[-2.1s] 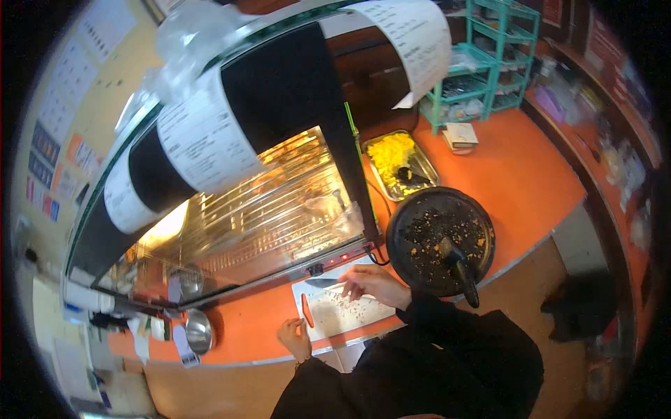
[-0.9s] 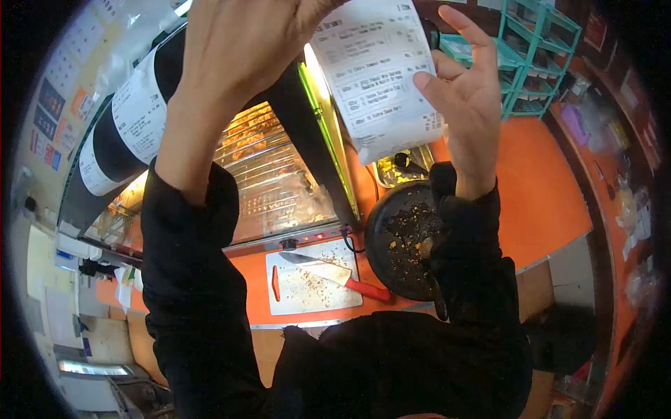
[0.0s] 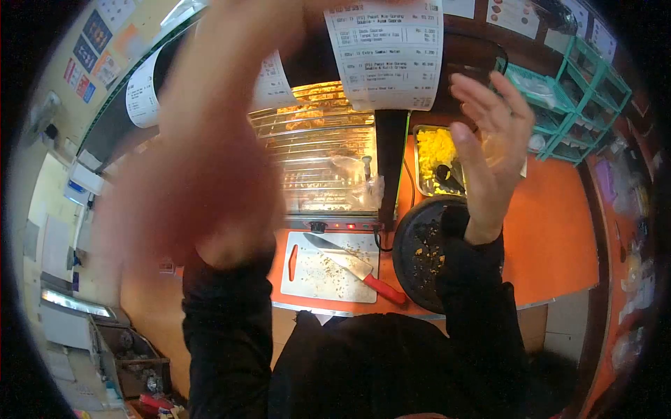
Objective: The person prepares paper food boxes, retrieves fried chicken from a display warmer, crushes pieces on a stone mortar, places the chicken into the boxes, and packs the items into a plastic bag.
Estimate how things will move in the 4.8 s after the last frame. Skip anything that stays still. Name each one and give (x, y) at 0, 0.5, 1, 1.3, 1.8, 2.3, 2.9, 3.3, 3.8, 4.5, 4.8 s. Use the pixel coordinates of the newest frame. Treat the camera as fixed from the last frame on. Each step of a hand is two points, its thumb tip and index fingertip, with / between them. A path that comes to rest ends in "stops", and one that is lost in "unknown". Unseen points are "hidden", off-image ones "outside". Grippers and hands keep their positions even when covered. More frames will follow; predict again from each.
long printed order receipt: (386, 52) (399, 62) stops
left hand: (226, 122)/outside outside outside (389, 393)/(431, 394) (371, 289)/(368, 267) (248, 305)/(245, 294) (223, 417)/(225, 418) outside outside outside outside
right hand: (449, 124)/(487, 77) (484, 204)/(507, 167) (445, 216)/(464, 185) (415, 223)/(424, 217) (340, 248)/(299, 247) (238, 296)/(218, 298) (228, 389)/(224, 380) (172, 363)/(170, 354) outside unknown

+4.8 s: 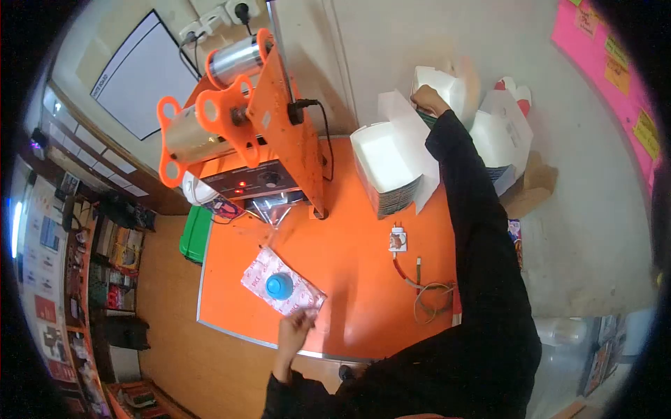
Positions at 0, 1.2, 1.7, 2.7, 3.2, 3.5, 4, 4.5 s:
white and orange paper food box: (442, 89) (410, 27) (180, 373) outside outside outside outside outside
white and orange paper food box: (442, 84) (414, 21) (184, 369) outside (100, 418) (101, 408) outside outside
left hand: (313, 315)/(315, 311) (405, 120)/(404, 111) (192, 387)/(172, 364) outside outside outside outside outside
right hand: (410, 98)/(417, 104) (413, 11)/(416, 25) (211, 396)/(215, 392) outside (104, 416)/(105, 415) (105, 406)/(106, 405) (121, 416)/(122, 417) outside

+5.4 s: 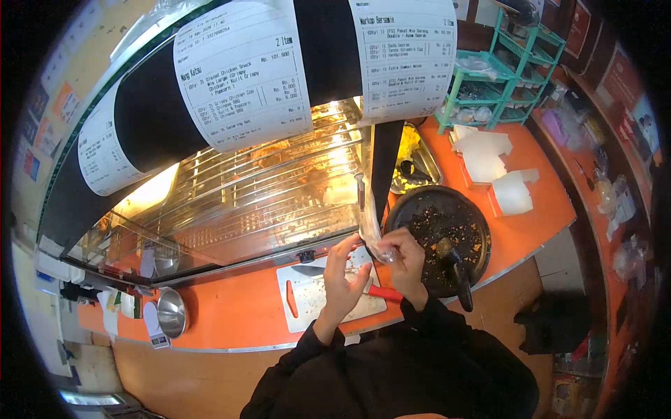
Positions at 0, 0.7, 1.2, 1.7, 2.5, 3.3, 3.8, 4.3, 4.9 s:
white and orange paper food box: (512, 194) (512, 194) (512, 194) (512, 194) (512, 194) (512, 194) (514, 193) (503, 201) (269, 360)
left hand: (366, 263)/(353, 236) (399, 293)/(393, 272) (392, 284)/(389, 284) (397, 279)/(391, 282) (416, 303)/(414, 301) (434, 310)/(429, 308) (435, 280)/(431, 282) (474, 235)/(451, 223) (272, 376)/(269, 368)
right hand: (389, 245)/(383, 243) (414, 307)/(420, 303) (435, 266)/(436, 245) (395, 282)/(388, 272) (407, 233)/(372, 239) (459, 206)/(442, 201) (494, 207)/(496, 204) (491, 228)/(489, 219) (291, 391)/(286, 391)

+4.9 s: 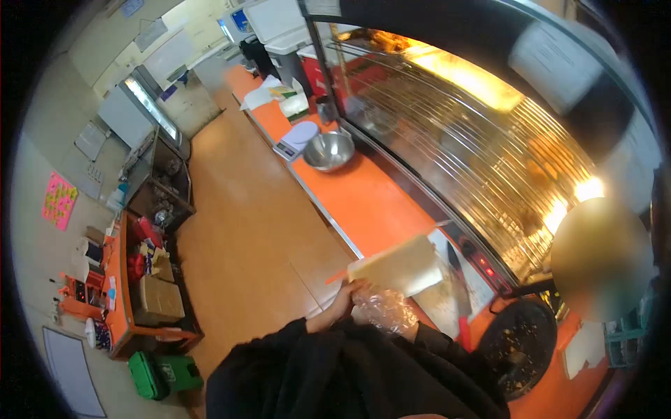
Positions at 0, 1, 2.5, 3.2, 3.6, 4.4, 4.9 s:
white and orange paper food box: (393, 270) (275, 105) (308, 86) (300, 93) (292, 87) (285, 84) (335, 137)
sliding glass door with handle: (393, 120) (361, 85) (342, 73) stops
small crispy fried chicken pieces: hidden hidden (328, 43) (322, 106) (315, 103) (309, 99) (331, 155)
left hand: (363, 278)/(362, 270) (264, 125)/(274, 128) (306, 100)/(315, 112) (299, 103)/(308, 109) (290, 95)/(301, 103) (288, 91)/(301, 97) (318, 102)/(334, 97)
right hand: (365, 305)/(361, 299) (326, 82)/(328, 82) (330, 61)/(321, 46) (343, 51)/(351, 47) (375, 37)/(378, 31) (318, 93)/(324, 83) (335, 156)/(345, 162)

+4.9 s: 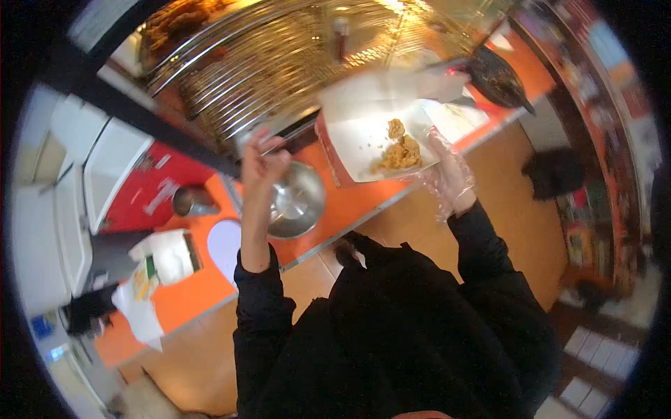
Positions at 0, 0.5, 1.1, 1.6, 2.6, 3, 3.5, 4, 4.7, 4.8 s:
white and orange paper food box: (377, 136) (468, 158) (450, 142) (434, 151) (459, 152) (461, 157) (452, 144) (441, 144) (437, 137) (441, 131)
sliding glass door with handle: (393, 37) (414, 42) (372, 51) (372, 51) (372, 51) (372, 51) (372, 51) (372, 51) (362, 56) (350, 56)
small crispy fried chicken pieces: (399, 151) (468, 179) (461, 151) (433, 148) (459, 142) (462, 150) (462, 149) (439, 147) (445, 146) (447, 145)
left hand: (282, 153)/(267, 129) (353, 48)/(346, 43) (453, 164)/(430, 145) (436, 184)/(415, 165) (465, 182)/(446, 163) (470, 187)/(446, 168) (440, 168)/(426, 148) (380, 69)/(352, 55) (341, 42)/(341, 38) (323, 46)/(322, 43)
right hand: (437, 134)/(420, 131) (510, 178)/(494, 172) (498, 140)/(485, 135) (457, 159)/(453, 148) (487, 140)/(489, 133) (486, 142)/(480, 134) (504, 135)/(491, 126) (484, 149)/(474, 142) (491, 141)/(477, 137) (492, 141)/(480, 136)

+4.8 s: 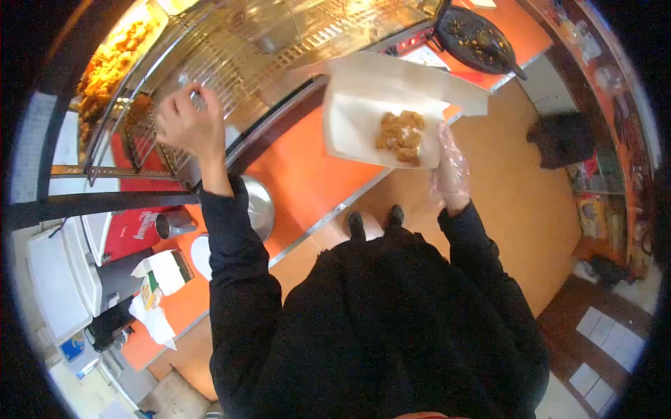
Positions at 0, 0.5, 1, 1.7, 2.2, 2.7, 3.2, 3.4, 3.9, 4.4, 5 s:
white and orange paper food box: (384, 123) (496, 79) (531, 32) (517, 22) stops
sliding glass door with handle: (252, 71) (202, 95) (220, 46) stops
sliding glass door with handle: (346, 26) (346, 26) (346, 26) (349, 8) (281, 33) (288, 18) outside outside outside outside outside
small crispy fried chicken pieces: (401, 135) (493, 101) hidden hidden (510, 26) stops
large fried chicken piece: hidden hidden hidden hidden outside outside (492, 28) (490, 32) (475, 43) stops
dark stone pestle: (504, 59) (504, 59) (504, 59) (504, 59) (504, 59) (504, 59) (504, 59) (504, 59) (506, 44) (507, 41) (500, 29)
left hand: (198, 88)/(194, 87) (138, 172)/(131, 183) (195, 91)/(181, 104) outside outside outside outside outside outside (476, 13)/(468, 7) (482, 35)/(479, 32)
right hand: (443, 130)/(432, 122) (527, 105)/(512, 101) (544, 46)/(535, 47) outside outside outside (496, 24)/(498, 21) (512, 24)/(511, 23) (506, 46)/(502, 39) (516, 46)/(500, 34) (506, 36)/(498, 24)

